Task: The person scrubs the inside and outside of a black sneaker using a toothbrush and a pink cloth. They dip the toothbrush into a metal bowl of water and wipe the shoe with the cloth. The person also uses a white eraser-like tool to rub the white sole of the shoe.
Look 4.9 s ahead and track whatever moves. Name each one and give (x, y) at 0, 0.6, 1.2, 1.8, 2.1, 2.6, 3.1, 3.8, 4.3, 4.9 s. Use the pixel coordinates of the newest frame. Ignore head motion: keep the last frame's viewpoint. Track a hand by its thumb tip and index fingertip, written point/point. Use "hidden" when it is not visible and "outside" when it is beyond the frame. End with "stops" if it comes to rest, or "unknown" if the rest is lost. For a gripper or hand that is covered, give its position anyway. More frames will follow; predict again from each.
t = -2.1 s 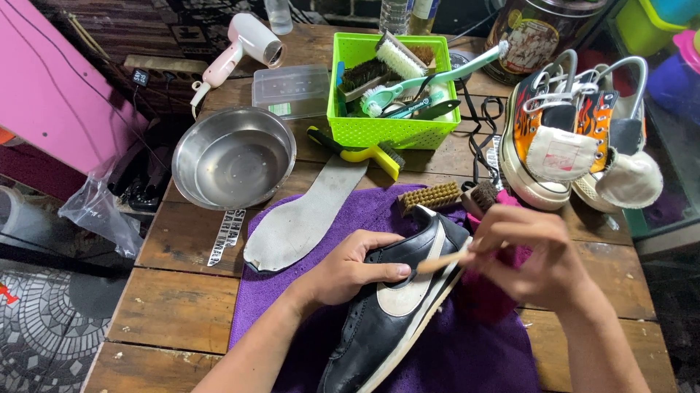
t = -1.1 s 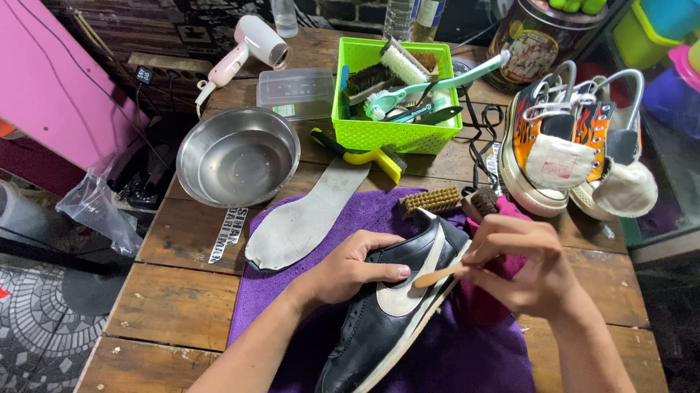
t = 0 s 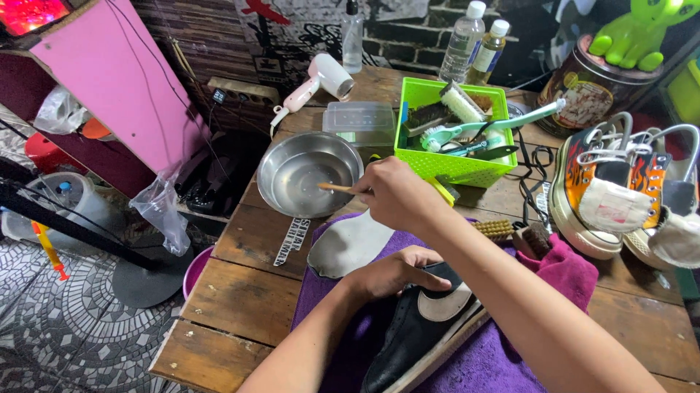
wooden toothbrush: (361, 192) (352, 194) (376, 191) (375, 194) (381, 193) (491, 214) (561, 289) (497, 319) (491, 321) (486, 320)
left hand: (458, 276)/(469, 265) (444, 271)/(462, 254) (444, 275)/(457, 268) (454, 283)/(463, 268) (458, 292)/(466, 279) (442, 287)/(432, 285) (453, 275)/(429, 286) (453, 302)/(455, 295) stops
right hand: (361, 199)/(356, 199) (355, 199)/(349, 201) (385, 199)/(374, 203) (396, 211)/(384, 217) (401, 204)/(381, 205) (509, 234)/(497, 216) (566, 277)/(562, 305) (485, 312)/(511, 316) (477, 316)/(515, 321) (474, 317)/(509, 320)

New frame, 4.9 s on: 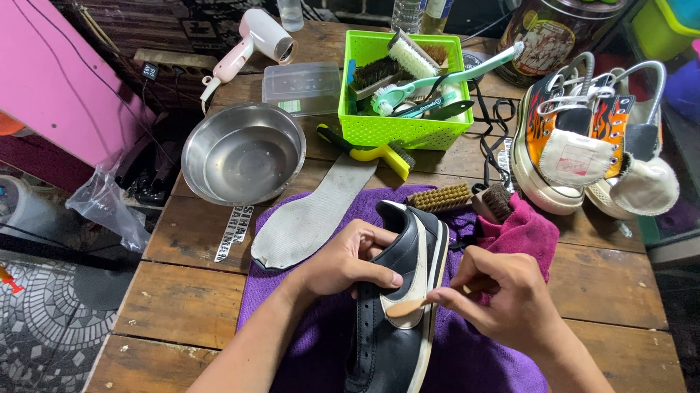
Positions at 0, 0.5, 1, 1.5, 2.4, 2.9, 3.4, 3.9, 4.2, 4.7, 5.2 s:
wooden toothbrush: (441, 297) (452, 299) (440, 297) (438, 295) (466, 275) (461, 279) (452, 292) (449, 286) (455, 272) (460, 253) (460, 249)
left hand: (404, 283)/(410, 273) (406, 284)/(405, 276) (406, 284)/(410, 274) (408, 285)/(405, 279) (401, 288)/(425, 263) (402, 298)/(429, 274) (402, 297)/(419, 286) (402, 297)/(426, 277) (402, 298)/(426, 277) (403, 297)/(407, 288) (404, 296)/(406, 287)
right hand: (428, 296)/(465, 294) (437, 305)/(486, 298) (426, 299)/(474, 301) (423, 297)/(471, 301) (454, 276)/(484, 269) (449, 276)/(478, 269) (445, 298)/(480, 286) (439, 285)/(467, 271) (441, 270)/(469, 256) (446, 253)/(490, 238) (445, 251)/(486, 232)

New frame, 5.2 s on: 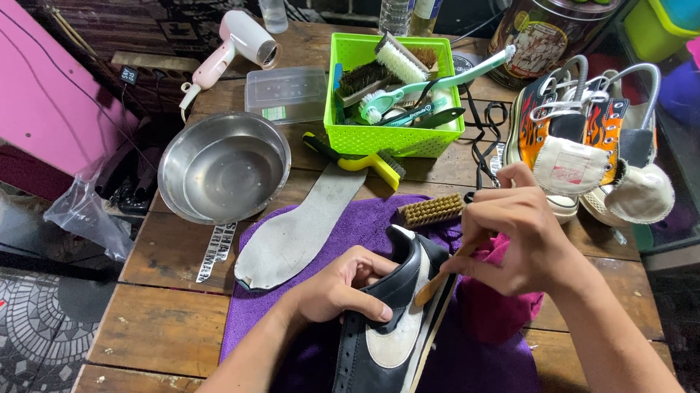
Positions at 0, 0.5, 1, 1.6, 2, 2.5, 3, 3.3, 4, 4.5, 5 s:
black sneaker with white swoosh: (388, 331) (387, 330) (388, 332) (388, 326) (387, 326) (386, 325) (385, 325) (384, 325) (377, 317) (387, 319) (383, 320)
wooden toothbrush: (452, 267) (455, 251) (457, 233) (475, 242) (453, 280) (451, 294) (448, 303) (443, 315) (473, 362) (514, 359) (514, 359)
pink cloth: (499, 296) (499, 296) (499, 296) (499, 296) (499, 296) (499, 296) (499, 296) (499, 296) (499, 296) (493, 298) (439, 314)
left hand: (394, 319)/(396, 308) (394, 320)/(394, 307) (394, 321)/(415, 302) (391, 310)/(410, 289) (390, 303)/(416, 270) (394, 309)/(415, 286) (391, 308)/(409, 286) (391, 307)/(411, 284) (379, 296)/(375, 286) (391, 297)/(400, 280) (387, 295)/(387, 287)
right hand: (436, 270)/(479, 250) (443, 253)/(478, 238) (449, 230)/(484, 223) (480, 241)/(497, 253) (447, 276)/(469, 265) (443, 292)/(477, 281) (440, 301)/(474, 290) (436, 310)/(473, 305) (463, 349)/(495, 353) (481, 245)/(494, 245) (410, 313)/(409, 305)

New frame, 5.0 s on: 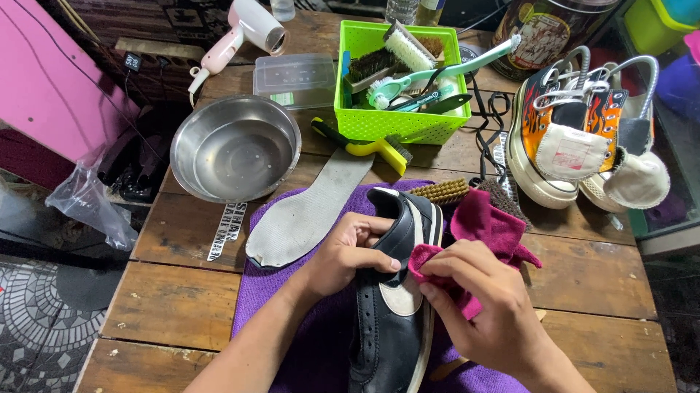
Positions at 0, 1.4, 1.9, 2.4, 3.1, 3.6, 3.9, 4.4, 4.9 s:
pink cloth: (478, 246) (475, 240) (488, 244) (495, 240) (468, 234) (462, 231) (466, 234) (473, 239) (470, 240)
left hand: (401, 268)/(400, 260) (405, 251)/(409, 260) (402, 248)/(418, 248) (399, 246)/(416, 245) (400, 246)/(410, 250) (403, 247)/(419, 245) (404, 249)/(422, 244) (404, 250)/(420, 249) (409, 251)/(428, 243)
right hand: (424, 283)/(423, 276) (426, 279)/(424, 287) (422, 289)/(411, 295) (430, 285)/(422, 290) (412, 287)/(408, 286) (406, 281)/(404, 286) (405, 288)/(403, 299) (396, 290)/(394, 303) (392, 302)/(401, 314)

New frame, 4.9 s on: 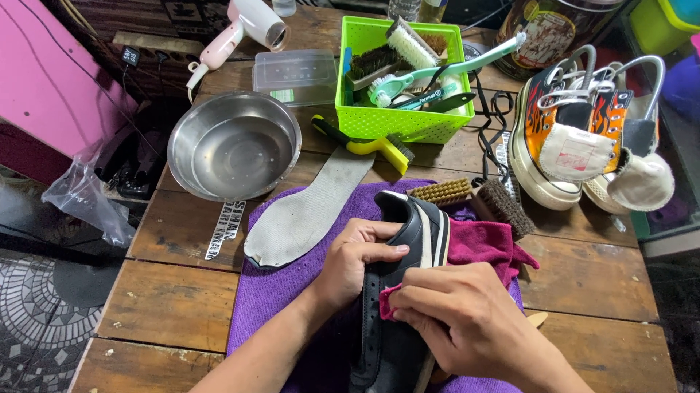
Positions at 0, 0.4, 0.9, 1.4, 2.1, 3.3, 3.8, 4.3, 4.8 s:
pink cloth: (478, 249) (479, 248) (474, 250) (481, 250) (478, 260) (468, 287) (472, 274) (480, 247) (487, 247)
left hand: (408, 252)/(428, 244) (400, 248)/(410, 229) (405, 249)/(421, 234) (407, 250)/(426, 233) (403, 252)/(426, 244) (409, 265)/(429, 246) (403, 244)/(415, 242) (410, 238)/(411, 258) (410, 238)/(397, 261)
right hand: (391, 305)/(400, 317) (393, 290)/(388, 291) (398, 285)/(396, 288) (399, 300)/(405, 314) (442, 283)/(447, 294) (441, 212)/(434, 220) (428, 224)/(422, 228) (425, 255)/(423, 262) (423, 271)/(418, 282)

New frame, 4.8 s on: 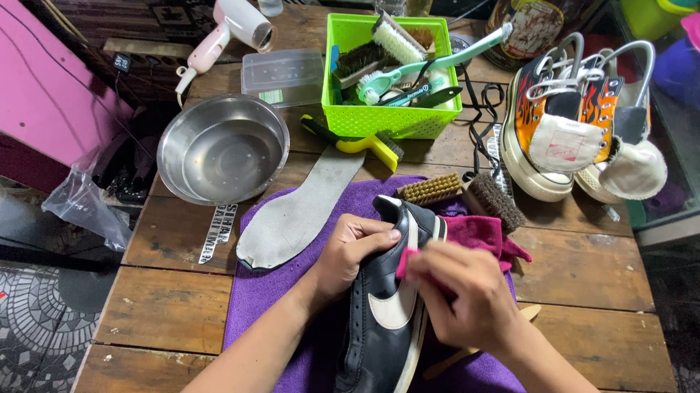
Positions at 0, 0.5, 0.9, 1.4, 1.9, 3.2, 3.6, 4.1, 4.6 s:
pink cloth: (472, 242) (477, 240) (477, 238) (477, 241) (463, 256) (472, 244) (466, 247) (492, 258) (512, 246)
left hand: (399, 235)/(386, 259) (400, 236)/(371, 255) (400, 240)/(385, 264) (401, 237)/(387, 267) (403, 238)/(377, 262) (401, 237)/(374, 261) (402, 236)/(378, 260) (401, 241)/(411, 250) (396, 246)/(414, 238)
right hand: (409, 268)/(405, 279) (410, 247)/(412, 252) (411, 271)/(410, 277) (413, 261)/(412, 272) (415, 243)/(426, 247) (410, 277)/(409, 289) (393, 307)/(396, 309) (526, 209)/(517, 211) (532, 209)/(548, 172)

